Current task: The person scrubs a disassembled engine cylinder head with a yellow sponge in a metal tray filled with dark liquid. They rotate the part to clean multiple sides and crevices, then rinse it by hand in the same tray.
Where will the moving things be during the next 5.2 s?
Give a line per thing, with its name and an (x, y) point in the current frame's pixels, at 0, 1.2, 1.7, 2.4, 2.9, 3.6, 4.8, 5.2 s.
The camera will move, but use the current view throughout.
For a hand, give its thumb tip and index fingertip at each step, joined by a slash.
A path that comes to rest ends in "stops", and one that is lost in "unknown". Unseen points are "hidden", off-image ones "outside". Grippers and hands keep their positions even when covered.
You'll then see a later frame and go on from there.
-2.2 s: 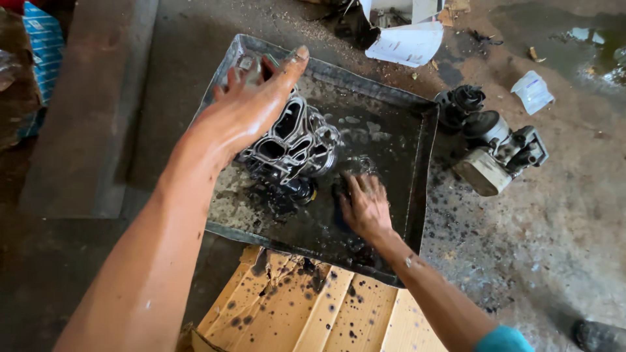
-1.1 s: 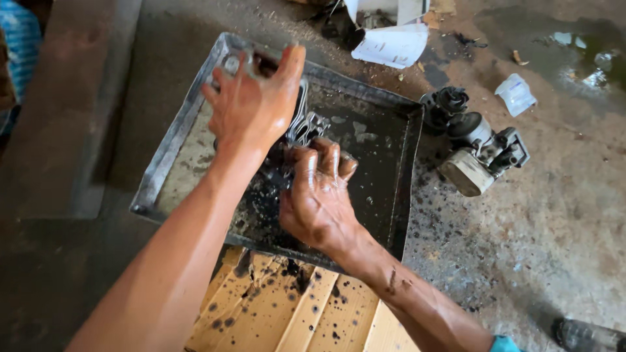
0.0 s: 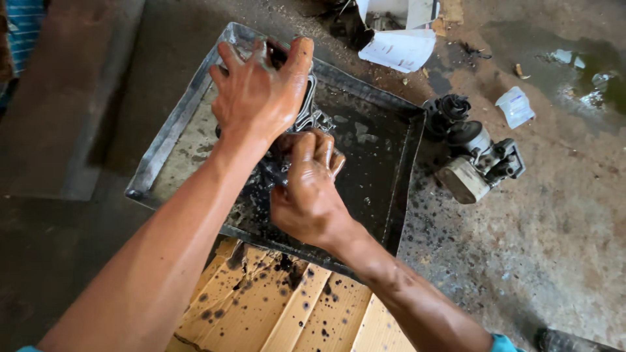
metal engine housing with yellow-capped tube: (286, 137) (315, 140) (289, 137) (271, 162) (294, 187) (289, 203) (268, 187) (275, 189)
dark oil-soaked sponge: (282, 161) (320, 165) (345, 194) (361, 197) (378, 201) (288, 174) (353, 183) (340, 174)
left hand: (307, 47)/(257, 39) (363, 64)/(320, 65) (312, 55)/(301, 37) (229, 82)/(222, 96) (235, 137)/(240, 155) (238, 155)/(237, 165) (190, 138)/(219, 157) (214, 148)/(212, 173)
right hand: (292, 189)/(289, 140) (325, 174)/(332, 165) (333, 194)/(354, 172) (344, 211)/(343, 190) (355, 188)/(337, 162) (294, 179)/(293, 189) (355, 184)/(360, 163) (371, 179)/(327, 152)

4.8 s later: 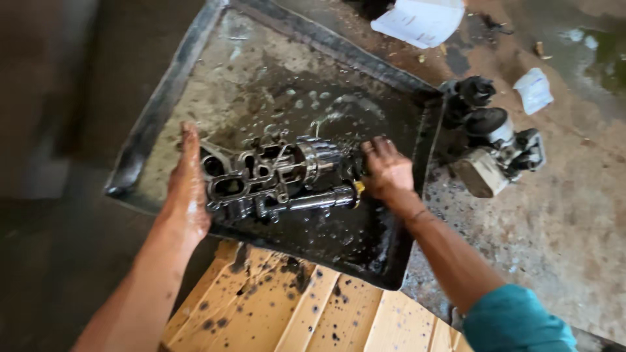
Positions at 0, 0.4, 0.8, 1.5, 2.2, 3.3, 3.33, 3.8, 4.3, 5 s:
metal engine housing with yellow-capped tube: (277, 176) (283, 177) (278, 188) (283, 186) (309, 173) (324, 178) (315, 182) (273, 187) (323, 168) (306, 175)
dark oil-soaked sponge: (362, 164) (378, 177) (305, 165) (363, 155) (337, 245) stops
left hand: (183, 119)/(216, 136) (213, 132)/(207, 154) (216, 133)/(212, 149) (208, 146)/(215, 163) (197, 118)/(229, 130) (239, 137)/(280, 157) (227, 138)/(270, 154) (161, 129)/(203, 136) (196, 140)/(218, 140) (170, 142)/(205, 151)
right hand: (363, 164)/(370, 142) (412, 184)/(355, 144) (295, 152)/(287, 129) (354, 139)/(355, 132) (415, 165)/(368, 139) (405, 141)/(383, 140) (409, 154)/(382, 142) (399, 145)/(380, 133) (405, 121)/(396, 137) (385, 133)/(384, 141)

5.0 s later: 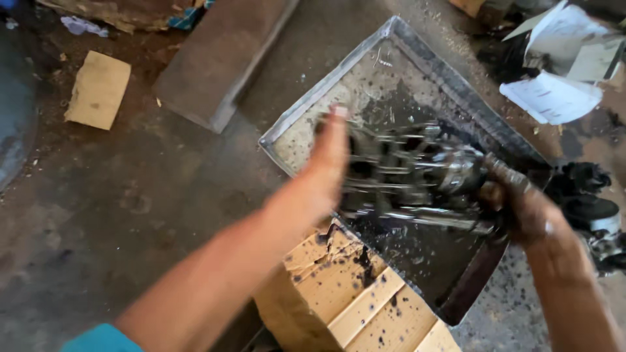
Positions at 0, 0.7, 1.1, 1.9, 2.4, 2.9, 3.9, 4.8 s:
metal engine housing with yellow-capped tube: (416, 178) (397, 176) (413, 183) (411, 182) (485, 144) (513, 124) (413, 161) (397, 153)
left hand: (351, 107)/(348, 129) (328, 98)/(335, 126) (345, 115)/(343, 142) (359, 120)/(352, 135) (374, 99)/(395, 114) (419, 86)/(445, 94) (380, 117)/(340, 121) (359, 97)/(332, 118)
right hand: (494, 172)/(489, 179) (479, 164)/(468, 174) (484, 181)/(475, 196) (495, 188)/(481, 186) (616, 130)/(611, 97) (563, 181)/outside (480, 150)/(482, 157) (432, 231)/(438, 206)

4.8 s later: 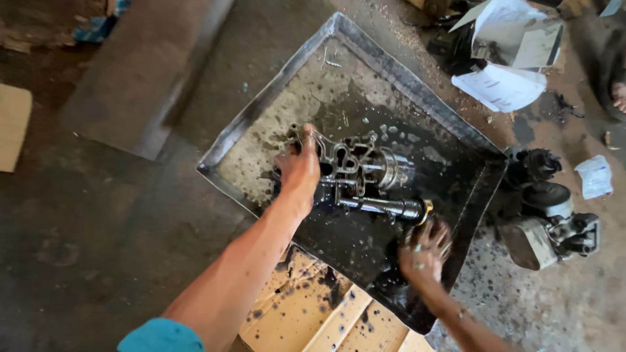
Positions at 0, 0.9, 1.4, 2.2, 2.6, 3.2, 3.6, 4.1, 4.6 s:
metal engine housing with yellow-capped tube: (357, 176) (401, 185) (397, 191) (404, 180) (405, 183) (401, 185) (404, 180) (398, 174) (396, 174)
dark oil-soaked sponge: (403, 249) (477, 266) (478, 225) (453, 251) (401, 242) (390, 238) (429, 233) (393, 231) (463, 217)
left hand: (310, 126)/(288, 144) (375, 210)/(359, 161) (376, 204)/(380, 161) (373, 218)/(367, 153) (372, 206)/(356, 147) (379, 212)/(360, 147) (374, 208)/(360, 143) (368, 204)/(353, 145) (357, 205)/(362, 187)
right hand: (403, 242)/(406, 217) (458, 237)/(439, 226) (436, 150)/(419, 161) (422, 247)/(433, 227) (370, 248)/(382, 226) (381, 253)/(387, 231) (396, 234)/(415, 215) (379, 246)/(379, 228) (456, 181)/(424, 179)

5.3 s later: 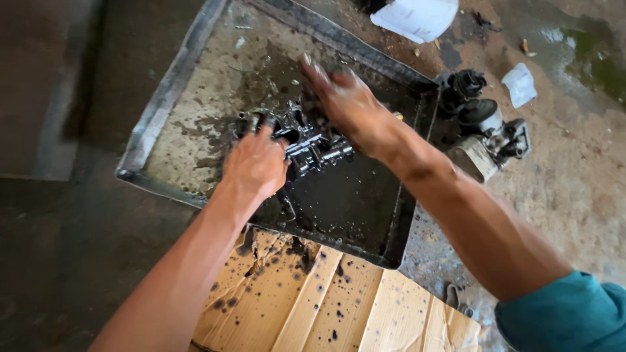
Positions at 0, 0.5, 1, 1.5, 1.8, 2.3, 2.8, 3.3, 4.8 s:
metal engine housing with yellow-capped tube: (308, 139) (311, 131) (314, 145) (315, 145) (321, 143) (340, 139) (349, 100) (373, 105) (286, 139)
dark oil-soaked sponge: (328, 108) (358, 200) (358, 200) (358, 200) (358, 200) (358, 200) (358, 200) (358, 200) (354, 186)
left hand: (285, 164)/(279, 147) (287, 163)/(274, 134) (266, 124)/(262, 145) (256, 95)/(250, 120) (252, 93)/(241, 123) (266, 74)/(291, 105) (265, 111)/(308, 119) (240, 58)/(279, 31) (257, 118)/(269, 118)
right hand: (305, 70)/(310, 96) (383, 121)/(387, 125) (360, 98)/(371, 120) (380, 116)/(396, 112) (404, 102)/(376, 130) (396, 99)/(387, 95) (374, 56)/(413, 22) (476, 174)/(538, 100) (342, 198)/(353, 183)

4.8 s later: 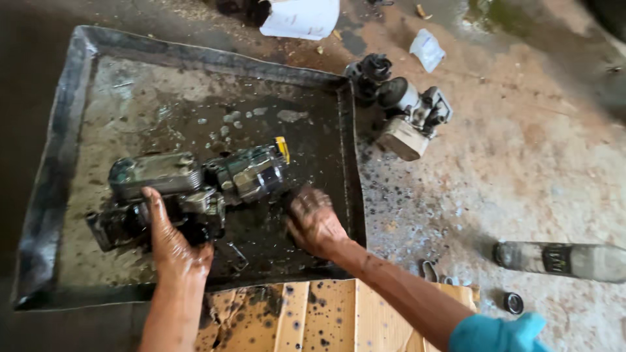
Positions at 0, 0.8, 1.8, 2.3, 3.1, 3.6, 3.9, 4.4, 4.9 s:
metal engine housing with yellow-capped tube: (196, 191) (211, 204) (226, 200) (237, 195) (233, 192) (235, 172) (257, 176) (274, 156) (279, 153)
dark oil-soaked sponge: (293, 203) (265, 190) (257, 202) (271, 197) (285, 173) (279, 165) (318, 194) (315, 188) (291, 158)
left hand: (146, 188)/(170, 174) (195, 218)/(208, 255) (212, 180)/(189, 185) (221, 169)/(201, 175) (220, 169)/(197, 181) (223, 147)/(204, 159) (248, 188)/(196, 140) (270, 194)/(225, 154) (273, 206)/(233, 161)
right hand: (286, 218)/(294, 197) (262, 200)/(255, 181) (268, 239)/(246, 210) (266, 230)/(257, 200) (271, 172)/(279, 162) (287, 178)/(290, 160) (313, 206)/(329, 180) (320, 211)/(320, 185) (269, 186)/(267, 155)

